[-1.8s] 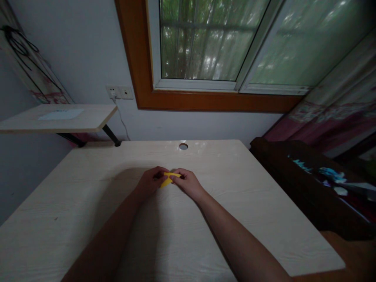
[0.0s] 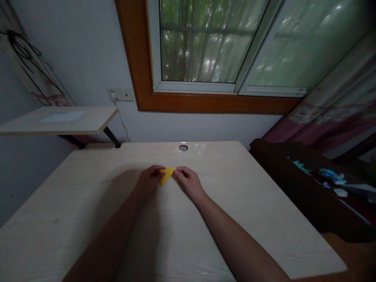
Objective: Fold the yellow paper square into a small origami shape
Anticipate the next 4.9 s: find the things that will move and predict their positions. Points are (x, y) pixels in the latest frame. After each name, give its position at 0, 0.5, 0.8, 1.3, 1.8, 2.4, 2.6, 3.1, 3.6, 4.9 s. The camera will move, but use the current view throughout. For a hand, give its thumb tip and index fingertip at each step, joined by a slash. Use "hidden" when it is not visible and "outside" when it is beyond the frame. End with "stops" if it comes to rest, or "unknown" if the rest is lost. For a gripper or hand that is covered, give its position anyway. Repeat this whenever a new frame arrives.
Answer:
folded yellow paper: (167, 175) (170, 177) (171, 179) (171, 176) (169, 174) (165, 180) (165, 180) (165, 181) (165, 180) (169, 182)
left hand: (164, 174)/(164, 170) (166, 175)/(165, 173) (167, 178)/(167, 174) (168, 178)/(166, 178) (166, 176)/(165, 175) (166, 178)/(167, 178) (167, 178)/(166, 179) (163, 173)/(163, 175) (159, 168)/(160, 169) (167, 179)/(166, 180)
right hand: (176, 172)/(174, 172) (176, 172)/(174, 174) (177, 172)/(174, 173) (174, 175)/(172, 175) (174, 174)/(173, 176) (170, 180)/(168, 182) stops

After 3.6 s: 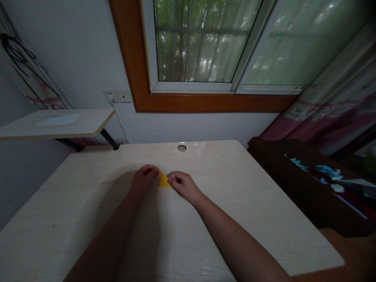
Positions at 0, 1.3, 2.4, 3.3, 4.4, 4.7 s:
folded yellow paper: (163, 181) (167, 183) (166, 177) (167, 181) (174, 173) (173, 176)
left hand: (157, 170)/(158, 170) (166, 180)/(164, 181) (160, 175)/(159, 176) (164, 178)/(164, 180) (162, 173)/(162, 169) (167, 182)/(169, 176)
right hand: (170, 180)/(168, 182) (170, 180)/(169, 182) (179, 173)/(177, 173) (171, 177)/(171, 179) (182, 168)/(182, 173) (180, 169)/(179, 175)

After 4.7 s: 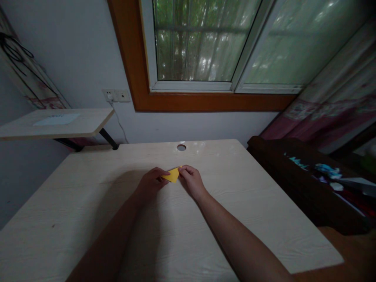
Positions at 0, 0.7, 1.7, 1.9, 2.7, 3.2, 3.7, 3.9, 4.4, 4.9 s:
folded yellow paper: (173, 175) (169, 174) (166, 182) (166, 180) (168, 176) (167, 185) (164, 180) (160, 175) (163, 176) (164, 176)
left hand: (167, 181)/(169, 175) (163, 176)/(162, 180) (164, 177)/(164, 177) (164, 177)/(163, 176) (163, 176)/(163, 177) (165, 178)/(165, 178) (161, 174)/(160, 175) (153, 169)/(154, 170) (158, 171)/(158, 172) (156, 170)/(159, 171)
right hand: (180, 168)/(179, 174) (175, 171)/(173, 173) (171, 179)/(169, 181) (173, 176)/(171, 177) (174, 173)/(172, 173) (171, 180)/(168, 181) (172, 180)/(169, 180) (174, 178)/(171, 178) (171, 176)/(169, 175) (174, 174)/(171, 176)

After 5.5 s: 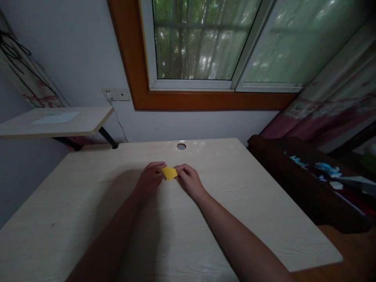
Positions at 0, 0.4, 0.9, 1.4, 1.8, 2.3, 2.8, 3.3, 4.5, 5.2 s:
right hand: (178, 170)/(176, 172) (177, 170)/(177, 173) (177, 171)/(176, 173) (183, 165)/(182, 167) (172, 177)/(168, 173) (171, 184)/(166, 183) (172, 177)/(167, 175) (176, 174)/(172, 171) (170, 175)/(171, 178) (171, 174)/(172, 176)

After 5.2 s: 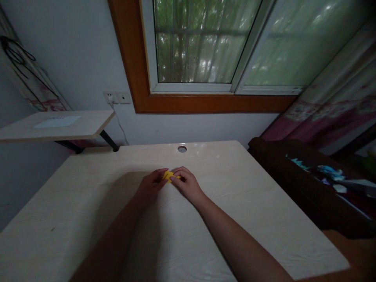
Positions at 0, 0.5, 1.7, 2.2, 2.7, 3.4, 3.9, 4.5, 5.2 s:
left hand: (167, 180)/(168, 171) (165, 178)/(165, 177) (164, 180)/(166, 179) (164, 179)/(166, 179) (165, 179)/(163, 180) (166, 180)/(164, 175) stops

